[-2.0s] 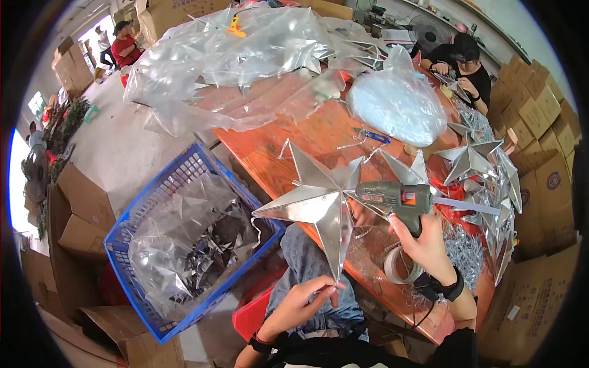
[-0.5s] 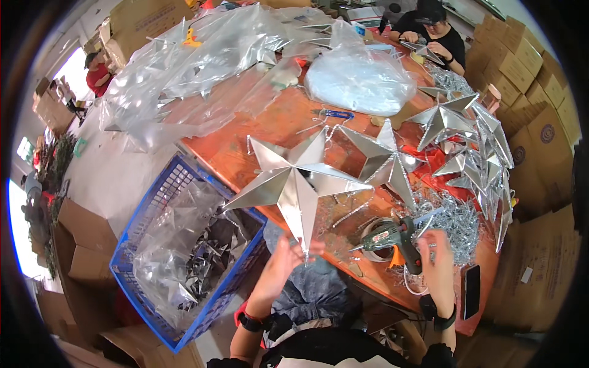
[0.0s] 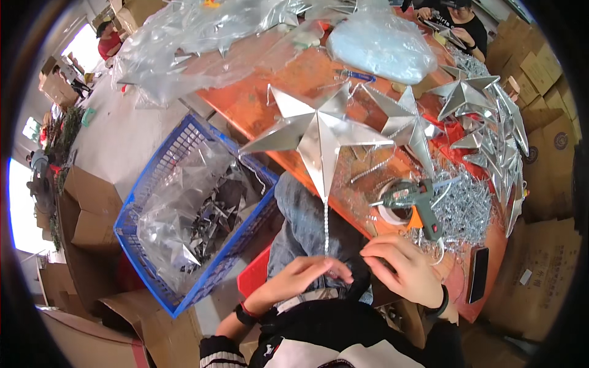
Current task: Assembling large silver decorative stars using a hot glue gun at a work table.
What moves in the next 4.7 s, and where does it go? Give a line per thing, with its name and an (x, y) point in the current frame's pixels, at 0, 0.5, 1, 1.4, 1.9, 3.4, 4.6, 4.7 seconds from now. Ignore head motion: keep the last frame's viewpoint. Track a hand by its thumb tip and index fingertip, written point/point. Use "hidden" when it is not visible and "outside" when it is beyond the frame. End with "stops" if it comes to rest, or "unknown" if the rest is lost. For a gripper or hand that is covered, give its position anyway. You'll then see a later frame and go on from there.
left hand: (329, 261)/(346, 275) (328, 254)/(351, 246) (326, 251)/(354, 246) (334, 268)/(351, 270) (336, 279)/(345, 282) (328, 276)/(336, 277) (308, 186)/(307, 182) (307, 183)/(306, 175)
right hand: (368, 265)/(367, 253) (337, 274)/(343, 260) (349, 288)/(341, 279) (343, 290)/(347, 270) (347, 295)/(343, 281) (344, 303)/(332, 296) (325, 120)/(324, 115) (325, 120)/(323, 115)

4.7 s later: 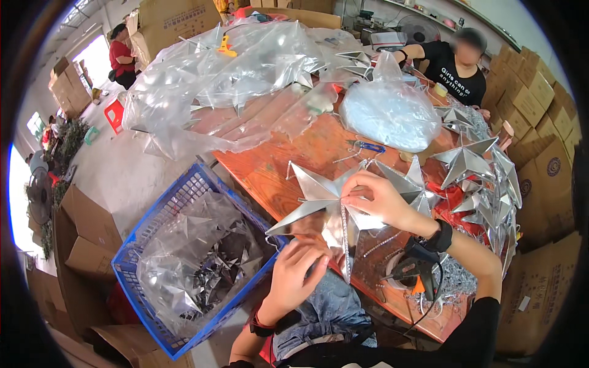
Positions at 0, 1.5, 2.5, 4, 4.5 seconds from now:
green hot glue gun: (411, 264) (411, 264) (411, 264) (416, 267) (412, 277)
left hand: (328, 260)/(328, 254) (338, 240)/(342, 222) (339, 249)/(318, 233) (347, 297)/(355, 288) (343, 299)/(339, 281)
right hand: (346, 203)/(344, 198) (358, 198)/(357, 192) unknown

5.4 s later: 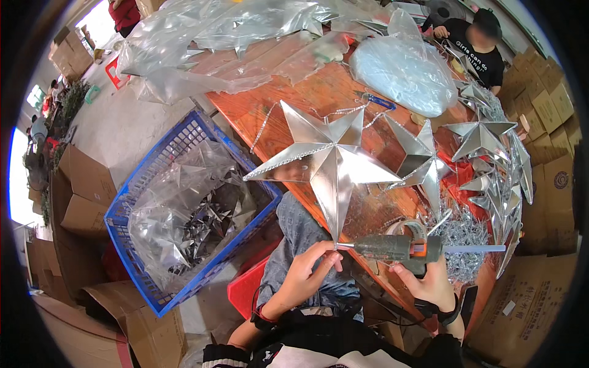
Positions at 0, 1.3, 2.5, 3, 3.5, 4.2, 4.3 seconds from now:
green hot glue gun: (401, 250) (401, 206) (397, 158) (396, 166) (432, 206) (442, 216) (442, 217)
left hand: (335, 256)/(341, 250) (334, 258)/(344, 248) (334, 258)/(344, 249) (332, 259)/(340, 249) (309, 171)/(316, 144) (315, 171)/(323, 149) (315, 170)/(323, 150)
right hand: (397, 268)/(400, 255) (398, 229)/(402, 226) (394, 178)/(396, 186) (391, 195)/(400, 180) (423, 233)/(425, 225) (434, 242)/(434, 232) (434, 244)/(435, 233)

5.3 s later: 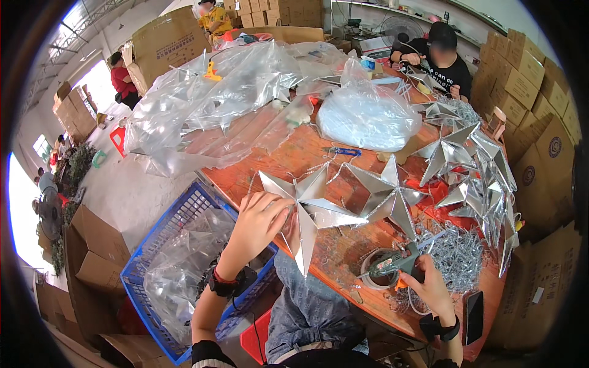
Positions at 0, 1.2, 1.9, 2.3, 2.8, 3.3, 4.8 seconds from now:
green hot glue gun: (399, 264) (385, 267) stops
left hand: (285, 214)/(290, 205) (313, 301)/(319, 303) (317, 318)/(329, 319) (308, 305)/(321, 295) (301, 259)/(309, 247) (306, 259)/(311, 250) (301, 234)/(302, 219)
right hand: (404, 275)/(417, 264) (404, 295)/(404, 285) (330, 343)/(315, 331) (328, 355)/(314, 348) (335, 344)/(320, 338) (309, 199)/(310, 194) (308, 204)/(308, 197)

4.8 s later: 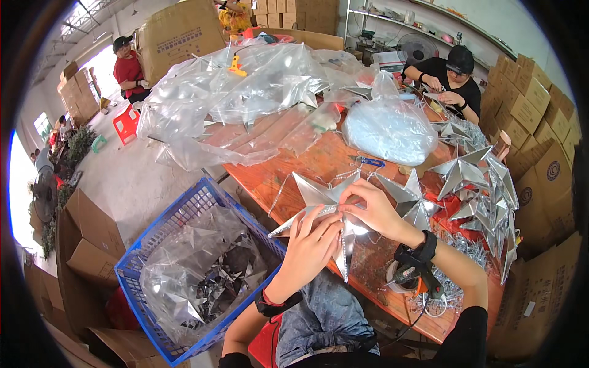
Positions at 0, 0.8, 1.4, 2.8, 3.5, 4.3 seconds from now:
green hot glue gun: (411, 270) (411, 270) (411, 270) (413, 274) (429, 277) (399, 287)
left hand: (336, 239)/(339, 224) (332, 226)/(333, 217) (328, 232)/(331, 221) (287, 232)/(285, 215) (341, 290)/(344, 286) (335, 307)/(330, 296)
right hand: (343, 209)/(344, 202) (344, 207)/(343, 202) (350, 199)/(349, 193) (435, 283)/(439, 277) (425, 299)/(426, 289) (398, 300)/(395, 288)

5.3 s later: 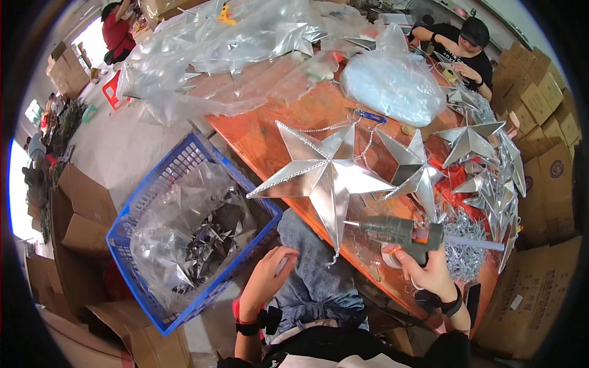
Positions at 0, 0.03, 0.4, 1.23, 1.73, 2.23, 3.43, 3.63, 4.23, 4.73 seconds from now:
green hot glue gun: (403, 234) (403, 230) (397, 210) (397, 174) (387, 161) (386, 163) (422, 233) (409, 240) stops
left hand: (296, 261)/(297, 256) (292, 259)/(294, 254) (273, 245)/(279, 244) (271, 245)/(278, 242) (271, 246)/(277, 243) (265, 248)/(273, 246) (325, 260)/(326, 242) (332, 268)/(334, 264) (315, 305)/(315, 310) (350, 294)/(354, 302)
right hand: (395, 258)/(391, 248) (395, 254)/(390, 245) (395, 229)/(396, 233) (395, 199)/(393, 196) (385, 186)/(388, 192) (386, 186)/(390, 190) (420, 248)/(427, 240) (414, 249)/(423, 242) (441, 244)/(444, 234) (362, 321)/(358, 310)

